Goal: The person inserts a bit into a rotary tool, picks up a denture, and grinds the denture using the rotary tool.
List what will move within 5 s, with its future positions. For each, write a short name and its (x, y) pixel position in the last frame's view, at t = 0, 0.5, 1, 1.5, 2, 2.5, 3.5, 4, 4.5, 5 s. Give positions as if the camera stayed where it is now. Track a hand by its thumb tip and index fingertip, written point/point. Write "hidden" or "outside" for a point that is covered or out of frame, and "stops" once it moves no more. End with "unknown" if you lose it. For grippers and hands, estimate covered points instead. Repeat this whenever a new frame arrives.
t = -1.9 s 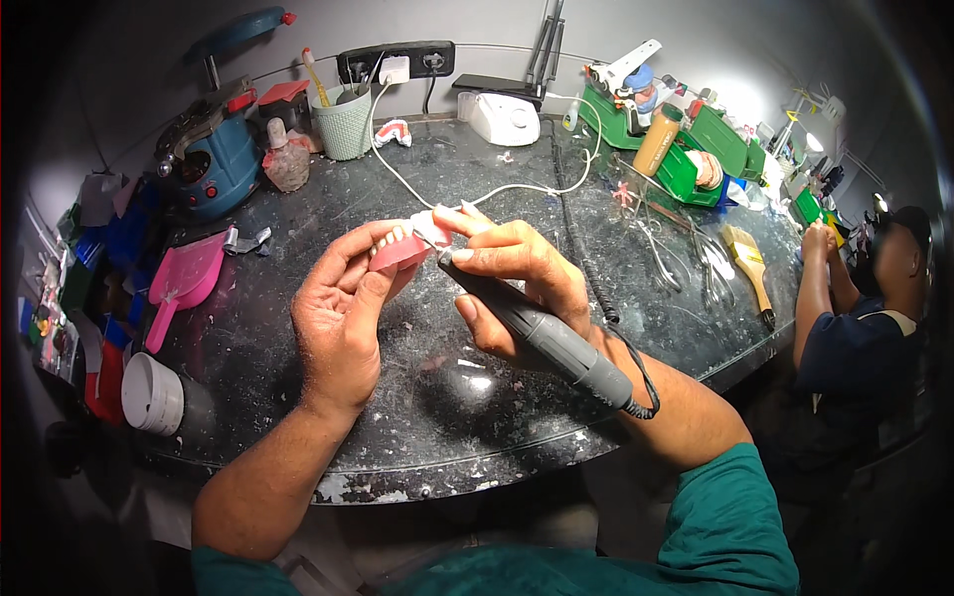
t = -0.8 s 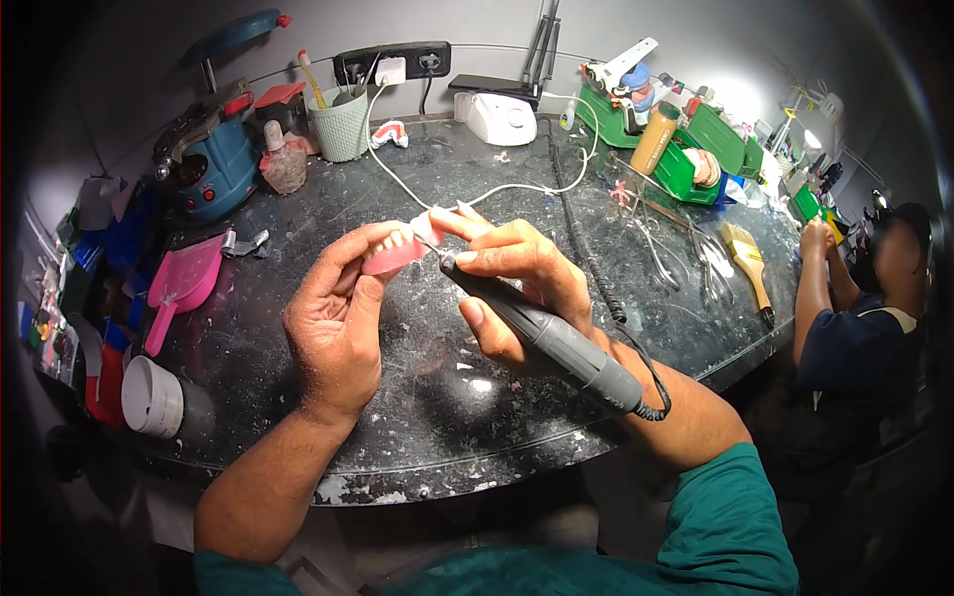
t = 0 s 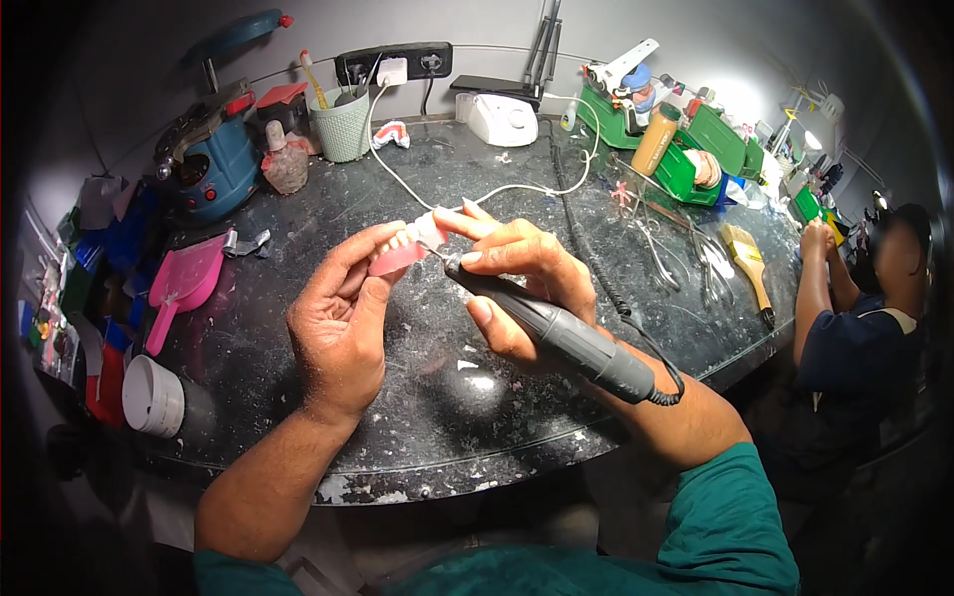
right hand: (466, 301)/(471, 262) (465, 302)/(463, 262) (466, 305)/(464, 264) (462, 305)/(464, 263) (458, 307)/(460, 263) (461, 308)/(461, 262) (457, 311)/(456, 269) stops

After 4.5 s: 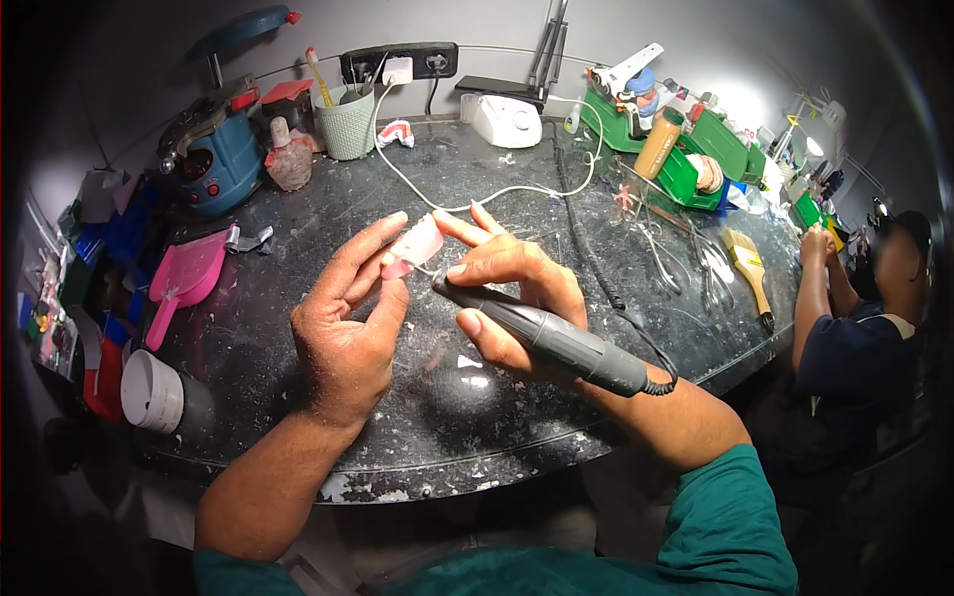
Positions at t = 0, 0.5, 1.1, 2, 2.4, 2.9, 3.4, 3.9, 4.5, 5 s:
pink denture with white teeth: (414, 247) (413, 246) (414, 247) (414, 247) (415, 248) (402, 238) (438, 248) (470, 255) (441, 284) (435, 250)
gray corded rotary tool: (544, 332) (543, 333) (544, 331) (539, 333) (542, 332) (553, 284) (548, 278) (551, 278) (544, 285) (567, 264)
left hand: (399, 273)/(387, 215) (400, 270)/(391, 215) (402, 272)/(394, 217) (396, 271)/(394, 210) (400, 272)/(393, 210) (389, 256)/(380, 205) (425, 280)/(420, 226) (395, 263)/(393, 256) (435, 289)/(431, 235) (401, 278)/(397, 238)
right hand: (458, 317)/(454, 274) (459, 315)/(459, 269) (459, 316)/(460, 270) (453, 317)/(451, 279) (455, 317)/(453, 280) (474, 238)/(489, 199) (469, 239)/(486, 204) (482, 234)/(491, 202) (454, 265)/(458, 226) (490, 226)/(496, 192)

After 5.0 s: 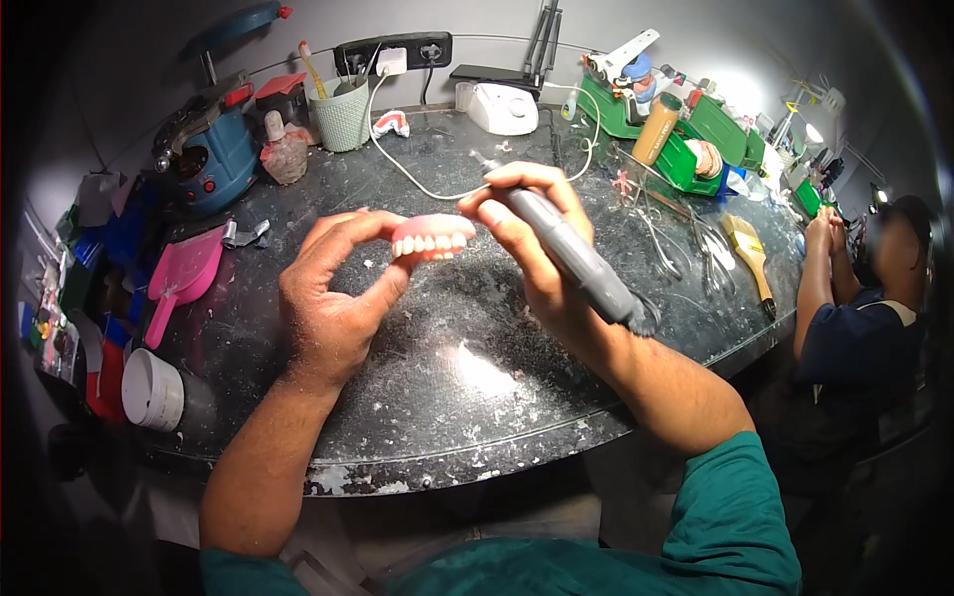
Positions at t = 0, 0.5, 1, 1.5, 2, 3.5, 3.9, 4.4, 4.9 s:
pink denture with white teeth: (432, 237) (421, 244) (412, 220) (443, 228) (397, 216) (412, 226) (409, 225) stops
gray corded rotary tool: (566, 249) (527, 286) (546, 261) (552, 266) (571, 285) (540, 313) (545, 310) (541, 318) (533, 327)
left hand: (399, 267)/(394, 226) (398, 266)/(398, 227) (409, 252)/(391, 220) (413, 255)/(389, 211) (382, 234)/(370, 193) (403, 250)/(385, 220) (404, 250)/(388, 223) (395, 250)/(378, 215) (393, 249)/(376, 216)
right hand: (488, 212)/(493, 178) (454, 262)/(453, 208) (461, 230)/(482, 178) (464, 239)/(481, 188) (486, 236)/(491, 185) (460, 268)/(462, 233) (461, 266)/(474, 226) (459, 274)/(474, 227) (454, 283)/(455, 247)

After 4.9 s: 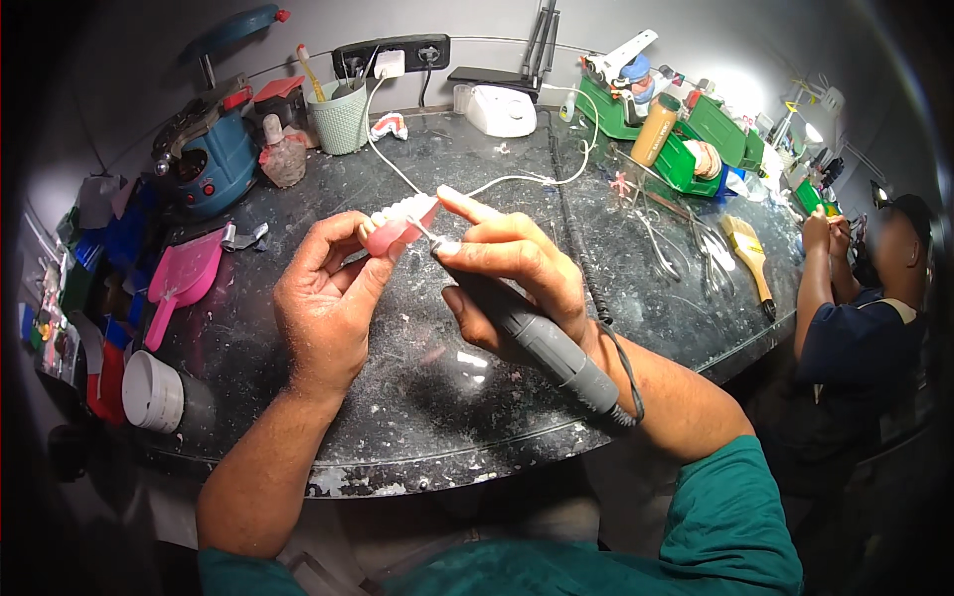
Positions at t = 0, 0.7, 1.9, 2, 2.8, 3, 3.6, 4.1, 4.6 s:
gray corded rotary tool: (528, 329) (525, 320) (537, 325) (535, 327) (543, 328) (542, 330) (546, 330) stops
right hand: (449, 286)/(449, 250) (447, 272)/(455, 237) (462, 275)/(467, 237) (460, 277)/(464, 240) (460, 281)/(458, 247) (451, 290)/(458, 256) (453, 292)/(461, 257) (462, 286)/(472, 249) (459, 287)/(463, 252)

